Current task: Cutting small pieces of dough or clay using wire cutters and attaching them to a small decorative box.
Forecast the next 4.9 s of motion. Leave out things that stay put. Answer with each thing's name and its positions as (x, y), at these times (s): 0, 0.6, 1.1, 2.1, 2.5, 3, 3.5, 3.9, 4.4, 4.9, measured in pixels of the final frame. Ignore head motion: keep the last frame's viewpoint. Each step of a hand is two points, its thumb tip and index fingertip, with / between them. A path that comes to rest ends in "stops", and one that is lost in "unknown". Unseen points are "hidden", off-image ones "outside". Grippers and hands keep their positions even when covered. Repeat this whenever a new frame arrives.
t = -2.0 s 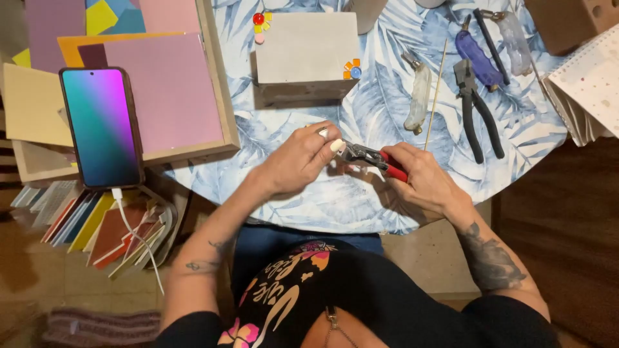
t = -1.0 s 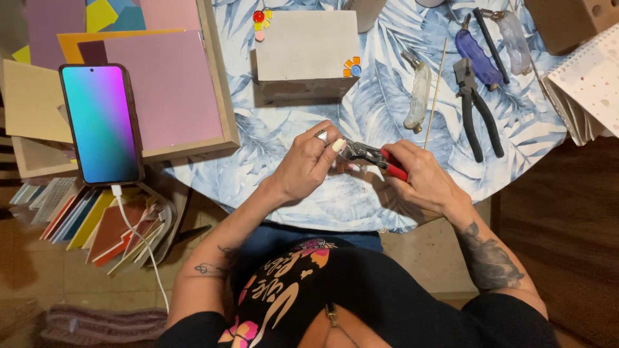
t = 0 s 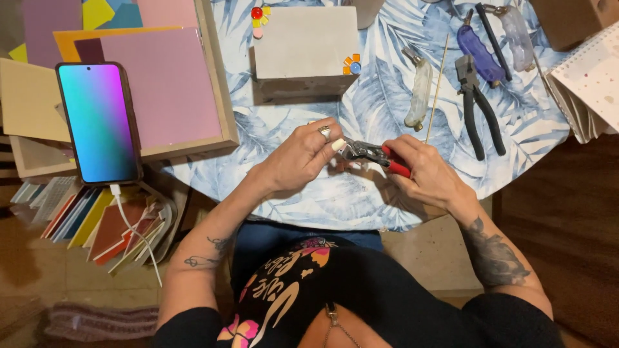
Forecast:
left hand: (338, 140)/(337, 153) (338, 145)/(343, 157) (339, 145)/(339, 158) (343, 135)/(340, 153) (342, 136)/(341, 153) (344, 138)/(342, 154) (345, 138)/(342, 155) (352, 135)/(347, 152) (349, 134)/(346, 153) (353, 140)/(349, 154)

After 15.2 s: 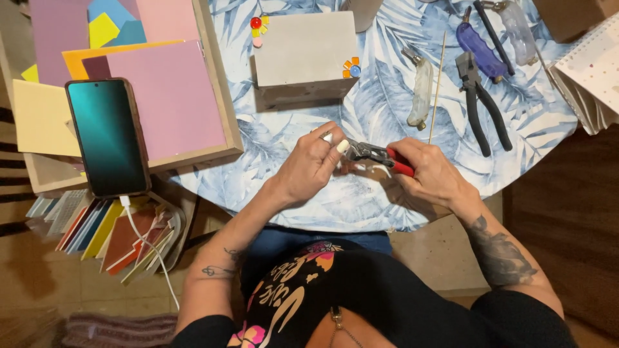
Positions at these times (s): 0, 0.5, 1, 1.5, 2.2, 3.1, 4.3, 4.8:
right hand: (395, 173)/(386, 151) (394, 173)/(385, 146) (396, 173)/(387, 149) (396, 173)/(386, 151) (398, 175)/(385, 148) (395, 173)/(384, 147) (399, 174)/(388, 154) (398, 163)/(397, 130)

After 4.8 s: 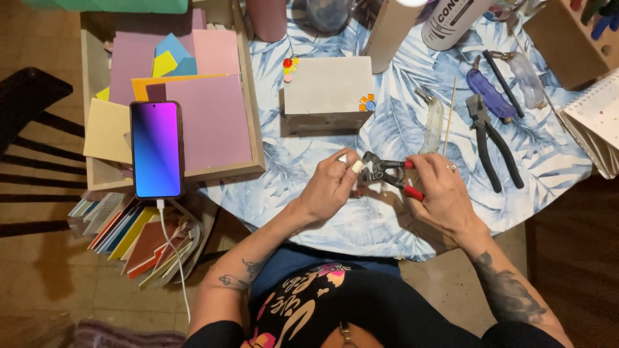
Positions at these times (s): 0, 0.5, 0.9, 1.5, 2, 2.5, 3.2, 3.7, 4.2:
small rounded pink piece: hidden hidden hidden (350, 145) (343, 141) (323, 113) (299, 79) (295, 76) (294, 76)
left hand: (356, 161)/(356, 177) (356, 167)/(353, 181) (355, 166)/(357, 178) (348, 158)/(353, 155) (340, 159)/(345, 145) (295, 135)/(298, 112) (298, 123)/(273, 86) (301, 128)/(275, 89) (303, 127)/(275, 88)
right hand: (408, 190)/(408, 160) (402, 189)/(414, 151) (406, 199)/(423, 161) (386, 196)/(412, 168) (354, 157)/(356, 132) (316, 79)/(309, 73) (304, 79)/(304, 73) (300, 77)/(302, 71) (297, 76)/(300, 70)

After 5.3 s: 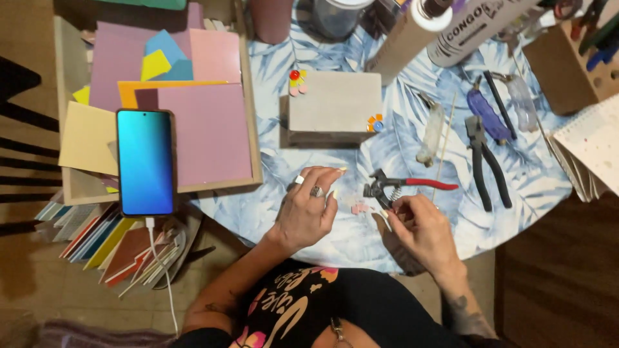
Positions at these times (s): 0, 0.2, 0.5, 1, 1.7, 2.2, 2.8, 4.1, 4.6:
red-handled nippers: (389, 189) (391, 192) (404, 190) (459, 187) (422, 183) (426, 189) (408, 192) (399, 192) (400, 192)
small pink tile piece: (361, 207) (361, 207) (361, 207) (361, 207) hidden hidden (380, 181) (382, 184) hidden
left hand: (331, 193)/(342, 172) (335, 200)/(347, 184) (338, 204)/(347, 195) (349, 210)/(359, 205) (362, 216)/(365, 208) (362, 208)/(365, 207) (381, 186)/(385, 178) (391, 188)/(389, 190) (385, 181)/(383, 191)
right hand: (389, 214)/(396, 207) (390, 220)/(401, 210) (412, 218)/(412, 215) (479, 220)/(470, 220) (432, 215)/(429, 217) (427, 218)/(436, 214) (420, 215)/(417, 195) (417, 216)/(412, 190) (415, 216)/(413, 188)

